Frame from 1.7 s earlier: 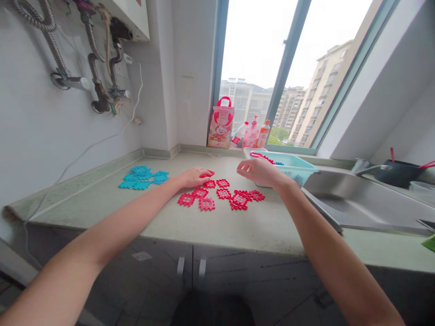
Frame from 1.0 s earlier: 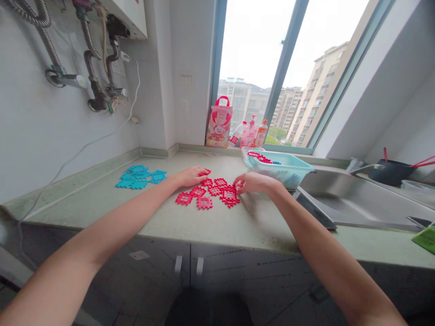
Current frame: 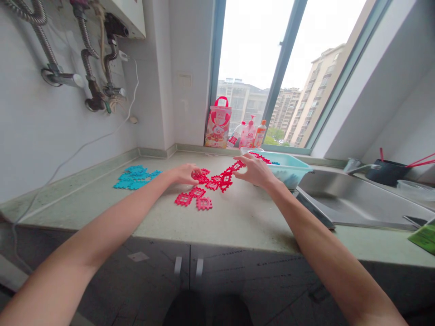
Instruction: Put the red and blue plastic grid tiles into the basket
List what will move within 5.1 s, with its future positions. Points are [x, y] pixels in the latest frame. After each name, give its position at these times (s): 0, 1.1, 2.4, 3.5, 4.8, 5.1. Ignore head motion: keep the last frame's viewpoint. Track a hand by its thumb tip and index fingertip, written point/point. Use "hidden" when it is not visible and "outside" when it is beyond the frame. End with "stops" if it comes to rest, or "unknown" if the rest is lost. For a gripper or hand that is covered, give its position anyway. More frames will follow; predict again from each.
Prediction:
bunch of red grid tiles: [228, 175] [249, 158] [267, 158] hidden hidden hidden
red grid tile: hidden [217, 179] [230, 164] [260, 154] hidden hidden
stack of red grid tiles: hidden [226, 188] [226, 188] [226, 188] [214, 184] [217, 185]
left hand: [199, 184]/[202, 178] [200, 184]/[202, 179] [197, 183]/[200, 177] [201, 182]/[202, 176] [197, 179]/[197, 173] [193, 178]/[194, 172]
right hand: [235, 172]/[234, 159] [253, 159]/[253, 151] [236, 166]/[227, 162] [255, 158]/[256, 161] [212, 182]/[215, 180] [214, 189]/[215, 187]

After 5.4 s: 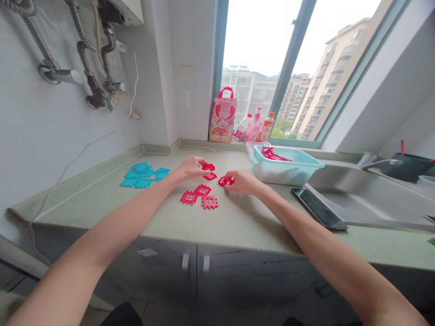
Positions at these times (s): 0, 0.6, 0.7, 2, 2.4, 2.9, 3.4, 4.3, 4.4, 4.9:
stack of red grid tiles: [226, 181] [209, 195] [209, 201] [210, 187] [200, 182] [194, 194] [294, 141] [278, 152] stops
small stack of red grid tiles: [207, 167] [207, 170] [207, 171] [209, 171] [207, 167] [207, 164] [205, 164] [205, 163] [206, 163] [224, 174]
left hand: [209, 172]/[207, 167] [206, 181]/[211, 173] [205, 181]/[210, 173] [212, 179]/[214, 174] [206, 177]/[210, 171] [209, 168]/[208, 160] [210, 168]/[206, 162] [210, 167]/[204, 158] [210, 168]/[205, 158] [227, 179]/[226, 159]
right hand: [226, 185]/[226, 183] [216, 202]/[207, 196] [215, 209]/[207, 203] [211, 192]/[206, 185] [201, 193]/[196, 185] [195, 202]/[193, 196] [288, 144]/[292, 139] [220, 176]/[215, 171] [221, 176]/[217, 169] [225, 179]/[216, 170]

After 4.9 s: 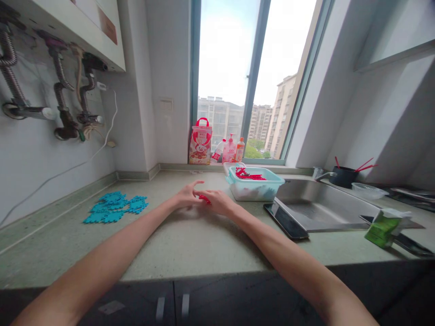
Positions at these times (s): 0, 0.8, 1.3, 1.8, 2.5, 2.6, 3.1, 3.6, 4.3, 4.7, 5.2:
small stack of red grid tiles: [203, 197] [255, 173] [250, 176] stops
bunch of blue grid tiles: [137, 204] [137, 204] [137, 204] [138, 205] [187, 201] [191, 204] [195, 208] [205, 196] [198, 218] stops
blue grid tile: hidden hidden hidden hidden hidden hidden [163, 191] [168, 194] [180, 188] [196, 201] [198, 214]
pile of blue grid tiles: [107, 208] [107, 208] [107, 208] [119, 210] [170, 201] [169, 201] [163, 202] [164, 204] [162, 199] stops
left hand: [206, 203]/[204, 183] [202, 198]/[201, 197] [197, 202]/[198, 198] [127, 213]/[129, 199] [175, 195]/[175, 184] [170, 196]/[172, 184] [167, 195]/[164, 187] [166, 204]/[166, 195] [172, 189]/[174, 188] [188, 195]/[191, 205] [188, 226]/[186, 218]
right hand: [204, 203]/[195, 195] [254, 172]/[260, 165] [214, 192]/[205, 189] [204, 206]/[196, 203] [196, 212]/[188, 210] [198, 209]/[194, 212] [195, 217]/[192, 204] [207, 188]/[199, 196] [202, 200]/[198, 184] [198, 208]/[191, 195] [211, 219]/[208, 210]

